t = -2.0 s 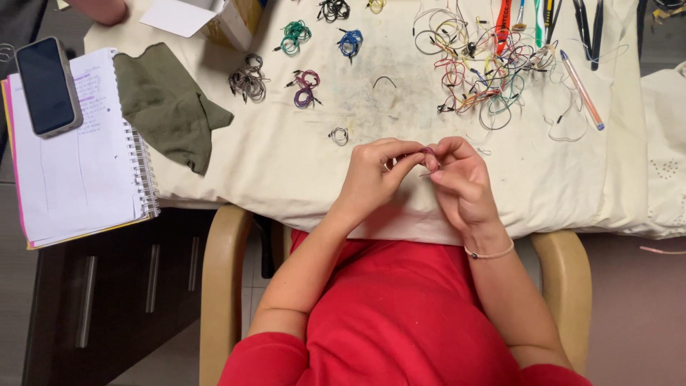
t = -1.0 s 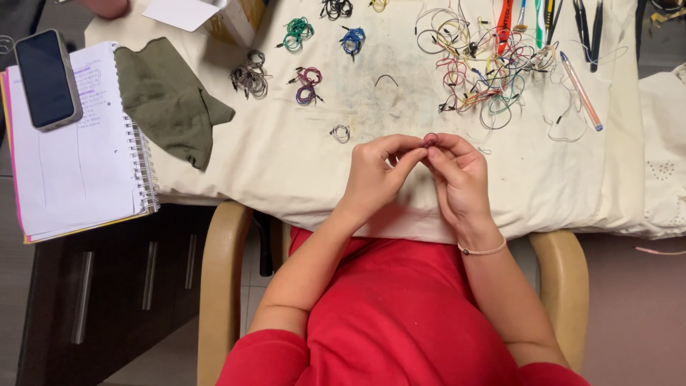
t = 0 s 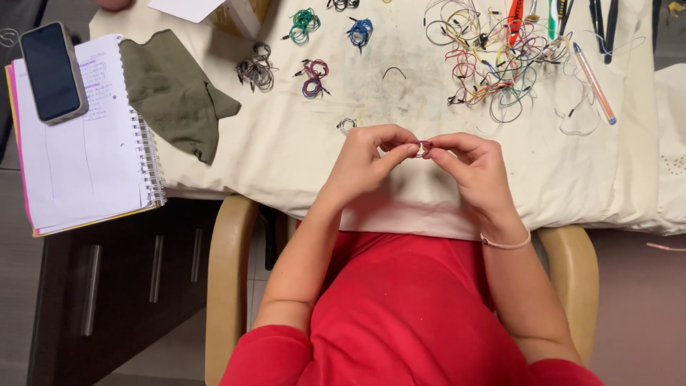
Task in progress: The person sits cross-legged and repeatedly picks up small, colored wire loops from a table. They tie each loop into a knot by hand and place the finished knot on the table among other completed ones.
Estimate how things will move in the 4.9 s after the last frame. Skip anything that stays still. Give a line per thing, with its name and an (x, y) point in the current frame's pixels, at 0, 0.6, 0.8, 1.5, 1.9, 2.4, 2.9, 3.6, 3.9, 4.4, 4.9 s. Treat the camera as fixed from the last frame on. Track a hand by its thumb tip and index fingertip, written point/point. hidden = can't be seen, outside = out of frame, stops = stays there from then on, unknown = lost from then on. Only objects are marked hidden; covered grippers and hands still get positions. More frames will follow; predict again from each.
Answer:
small coiled purple-red jumper wire: (423, 149) (396, 139) (372, 140) (299, 81) (307, 80) stops
maroon jumper wire: hidden hidden hidden hidden hidden (464, 81) (442, 67) (474, 38) (490, 101) (478, 134) (459, 128)
left hand: (416, 147)/(421, 145) (388, 144)/(388, 139) (365, 145)/(366, 136) (299, 85)/(293, 85) (307, 74)/(300, 63) (451, 93)/(452, 95) (409, 57)/(413, 54) outside/(452, 11) (465, 77)/(456, 53) (455, 112)/(465, 122) (441, 123)/(451, 121)
right hand: (427, 154)/(427, 142) (399, 139)/(405, 118) (380, 141)/(376, 119) (386, 157)/(375, 147) (454, 147)/(449, 139) (496, 89)/(494, 89) (501, 83)/(514, 78) (514, 82)/(530, 63) (504, 89)/(548, 17) (501, 70)/(485, 73) (482, 124)/(476, 126)

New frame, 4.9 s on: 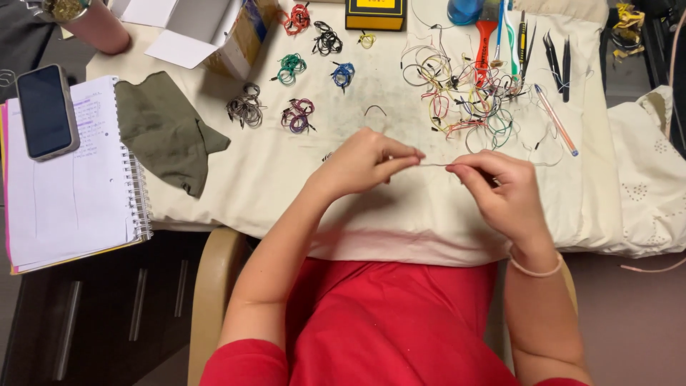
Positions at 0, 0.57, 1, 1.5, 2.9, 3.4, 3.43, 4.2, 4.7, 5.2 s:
maroon jumper wire: (432, 164) (403, 143) (415, 183) (408, 186) (391, 174) (391, 176) (391, 177) (398, 168) (377, 175) (317, 156)
left hand: (416, 159)/(425, 157) (413, 143)/(416, 151) (409, 193)/(426, 201) (405, 186)/(410, 191) (391, 174)/(390, 166) (389, 172)/(386, 167) (388, 172)/(386, 167) (390, 168)/(389, 166) (373, 177)/(369, 173) (316, 155)/(312, 152)
right hand: (453, 161)/(447, 163) (414, 178)/(411, 171) (434, 161)/(429, 158) (418, 187)/(413, 183) (400, 166)/(391, 157) (398, 166)/(399, 156) (399, 167)/(399, 157) (407, 154)/(422, 143) (385, 172)/(380, 169) (324, 154)/(319, 130)

